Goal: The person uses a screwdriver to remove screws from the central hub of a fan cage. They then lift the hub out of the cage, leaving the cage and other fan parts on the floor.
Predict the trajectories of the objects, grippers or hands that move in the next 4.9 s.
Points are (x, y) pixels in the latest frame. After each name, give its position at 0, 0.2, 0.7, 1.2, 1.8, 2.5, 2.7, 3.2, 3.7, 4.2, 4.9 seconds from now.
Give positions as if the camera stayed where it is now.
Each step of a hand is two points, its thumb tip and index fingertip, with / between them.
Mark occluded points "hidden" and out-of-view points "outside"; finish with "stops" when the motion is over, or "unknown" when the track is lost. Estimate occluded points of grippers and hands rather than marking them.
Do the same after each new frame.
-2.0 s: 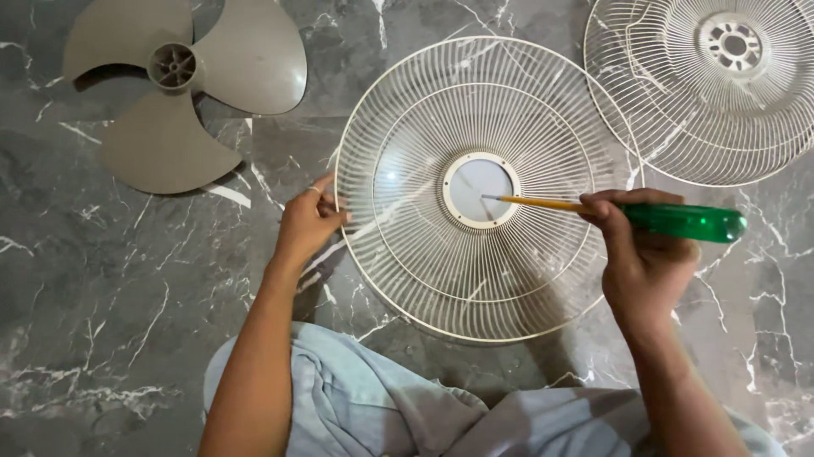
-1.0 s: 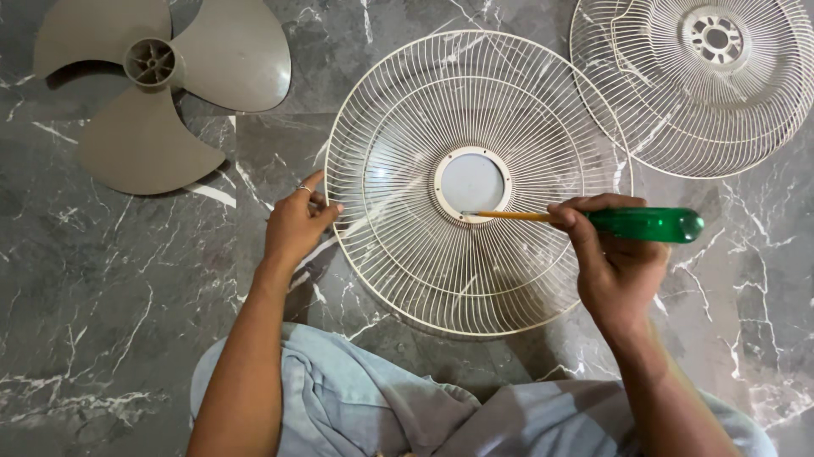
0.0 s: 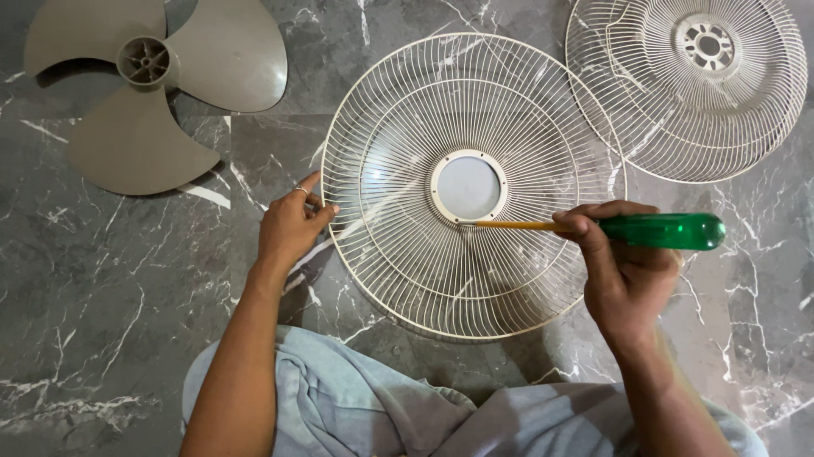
green-handled screwdriver: (617, 228) (619, 230) (613, 232) (613, 234) (616, 231) (603, 235) (601, 235) (599, 237) (578, 234) (540, 229) (516, 248)
left hand: (338, 211)/(318, 172) (338, 210)/(317, 173) (339, 211)/(317, 174) (339, 211)/(317, 173) (338, 212)/(317, 173) (338, 211)/(319, 174) (338, 211)/(317, 172) (337, 211)/(318, 171) (334, 213)/(316, 172) (459, 230)/(457, 197) (470, 237)/(467, 225)
right hand: (582, 220)/(590, 207) (585, 220)/(594, 209) (577, 223)/(586, 210) (576, 225)/(587, 212) (579, 223)/(590, 207) (568, 227)/(579, 216) (567, 229)/(578, 216) (562, 232)/(577, 216) (538, 236)/(550, 216) (506, 241)/(504, 220) (503, 270)/(487, 245)

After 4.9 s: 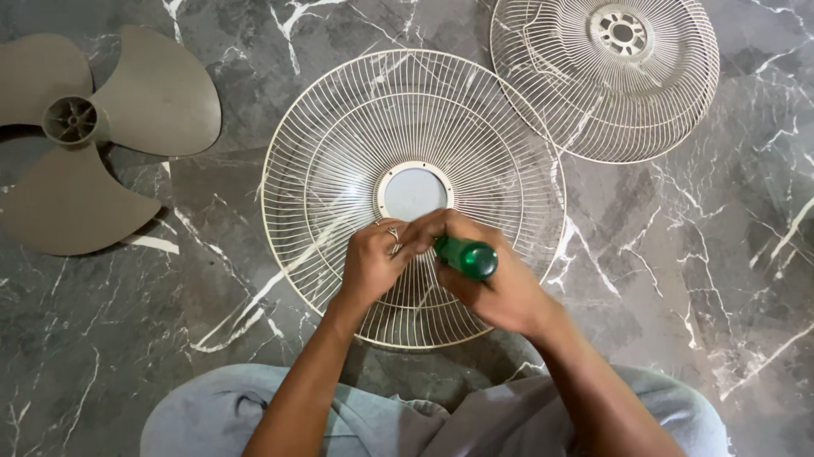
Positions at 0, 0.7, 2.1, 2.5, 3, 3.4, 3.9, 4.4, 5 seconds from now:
green-handled screwdriver: (452, 249) (462, 240) (513, 242) (485, 232) (492, 231) (497, 263) (487, 258) (465, 256) (487, 234)
left hand: (422, 244)/(418, 232) (424, 239)/(424, 228) (400, 237)/(403, 220) (400, 256)/(401, 236) (404, 260)/(404, 239) (404, 262)/(404, 233) (423, 246)/(422, 232) (417, 244)/(416, 232) (402, 261)/(402, 235)
right hand: (444, 272)/(423, 250) (425, 262)/(438, 234) (480, 249)/(515, 262) (448, 239)/(488, 219) (470, 238)/(492, 214) (478, 262)/(483, 274) (464, 244)/(466, 267) (445, 268)/(446, 250) (462, 239)/(482, 222)

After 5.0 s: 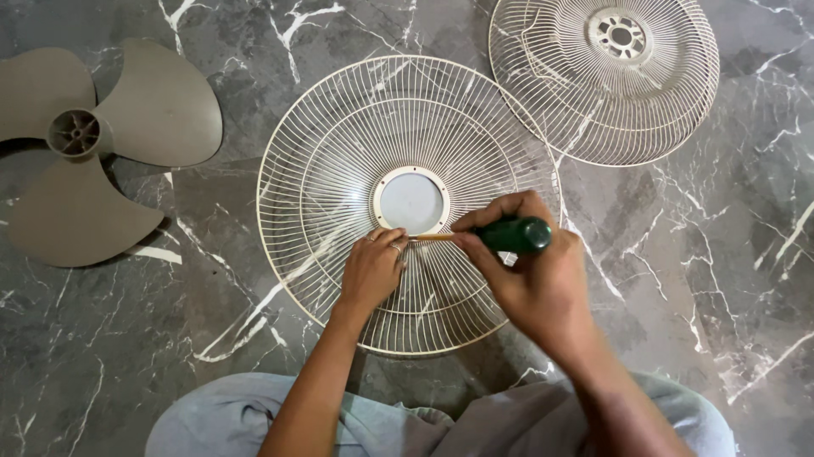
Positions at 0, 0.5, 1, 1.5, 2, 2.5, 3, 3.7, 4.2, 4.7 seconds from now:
green-handled screwdriver: (488, 236) (502, 228) (498, 241) (505, 230) (492, 253) (497, 239) (482, 251) (506, 230) (499, 236) (500, 229)
left hand: (404, 263)/(404, 238) (405, 266)/(407, 240) (404, 268)/(405, 239) (405, 268)/(406, 239) (405, 270)/(403, 233) (405, 271)/(404, 237) (406, 272)/(403, 237) (395, 257)/(388, 228) (402, 259)/(397, 232) (401, 261)/(395, 238)
right hand: (464, 242)/(484, 224) (481, 236)/(511, 203) (489, 241)/(521, 215) (486, 236)/(511, 216) (473, 276)/(502, 258) (479, 258)/(498, 233) (457, 266)/(489, 237) (497, 235)/(539, 203) (505, 243)/(533, 215) (499, 232)/(529, 205)

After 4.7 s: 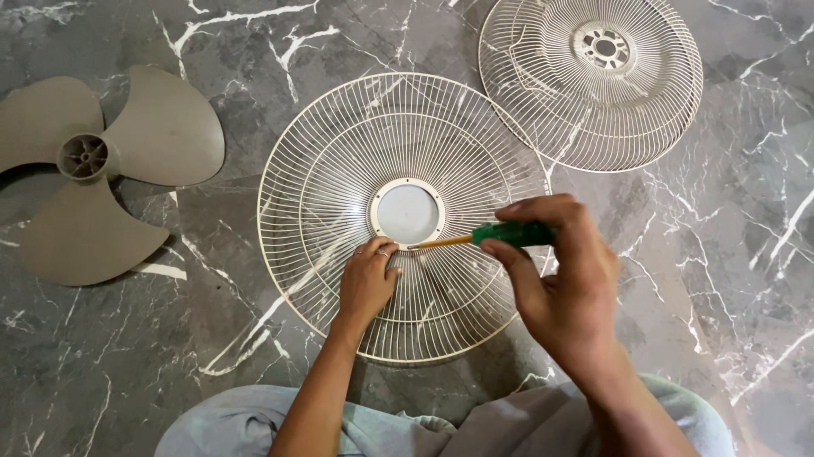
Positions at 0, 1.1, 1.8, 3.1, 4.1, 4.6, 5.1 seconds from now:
green-handled screwdriver: (491, 235) (447, 262) (442, 286) (515, 227) (585, 210) (542, 217) (524, 219)
left hand: (401, 270)/(394, 247) (432, 260)/(429, 235) (420, 258)/(414, 251) (395, 248)/(393, 236) (411, 243)/(407, 228) (395, 220)/(391, 223) (217, 277)/(213, 276)
right hand: (490, 238)/(517, 210) (464, 296)/(443, 261) (426, 300)/(437, 269) (531, 233)/(570, 200) (610, 193)/(664, 183) (563, 222)/(618, 202) (524, 215)/(562, 188)

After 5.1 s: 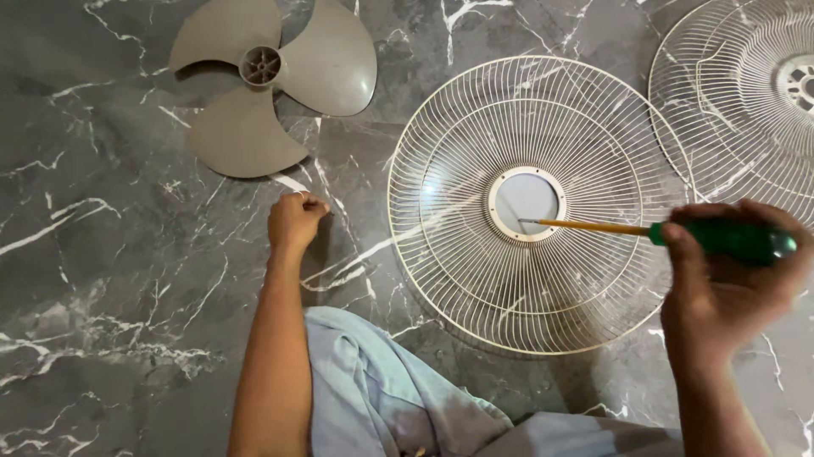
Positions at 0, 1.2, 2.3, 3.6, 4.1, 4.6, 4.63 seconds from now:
green-handled screwdriver: (672, 235) (687, 247) (681, 244) (671, 244) (661, 248) stops
left hand: (327, 204)/(323, 202) (392, 209)/(382, 204) (481, 331)/(490, 328) (500, 302)/(496, 258) stops
right hand: (671, 231)/(735, 214) (647, 228)/(673, 232) (638, 222)/(664, 222) (629, 228)/(653, 227) (619, 233)/(641, 229) (613, 235)/(639, 232) (613, 235)/(639, 232)

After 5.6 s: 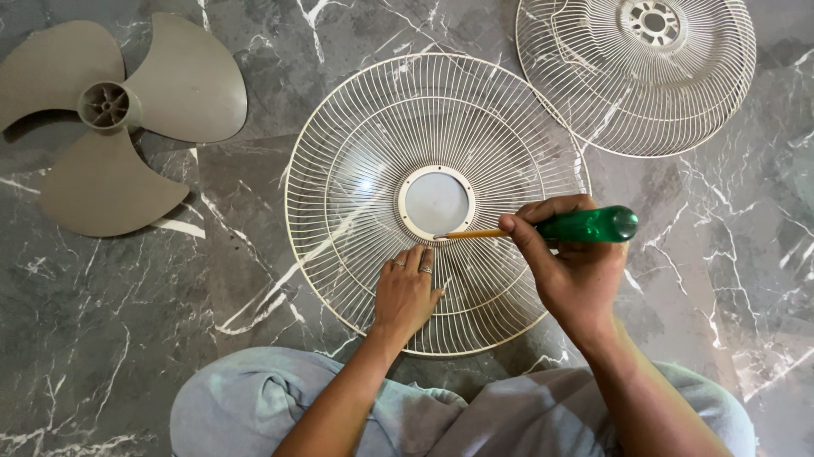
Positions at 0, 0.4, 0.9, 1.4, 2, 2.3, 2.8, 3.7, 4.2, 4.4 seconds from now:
green-handled screwdriver: (552, 228) (549, 231) (553, 230) (550, 231) (539, 239) (525, 242) (493, 250) (465, 269) (464, 275) (463, 283)
left hand: (444, 294)/(426, 250) (444, 294)/(427, 249) (444, 294)/(426, 250) (445, 293)/(427, 251) (445, 292)/(427, 248) (445, 291)/(429, 247) (433, 268)/(418, 236) (432, 252)/(432, 241) (441, 258)/(433, 247) (439, 254)/(440, 242)
right hand: (511, 223)/(531, 215) (508, 225)/(528, 217) (511, 226)/(533, 217) (510, 226)/(531, 218) (499, 236)/(521, 227) (483, 247)/(502, 232) (471, 263)/(476, 243) (455, 282)/(468, 259) (454, 299)/(462, 259) (460, 293)/(463, 263)

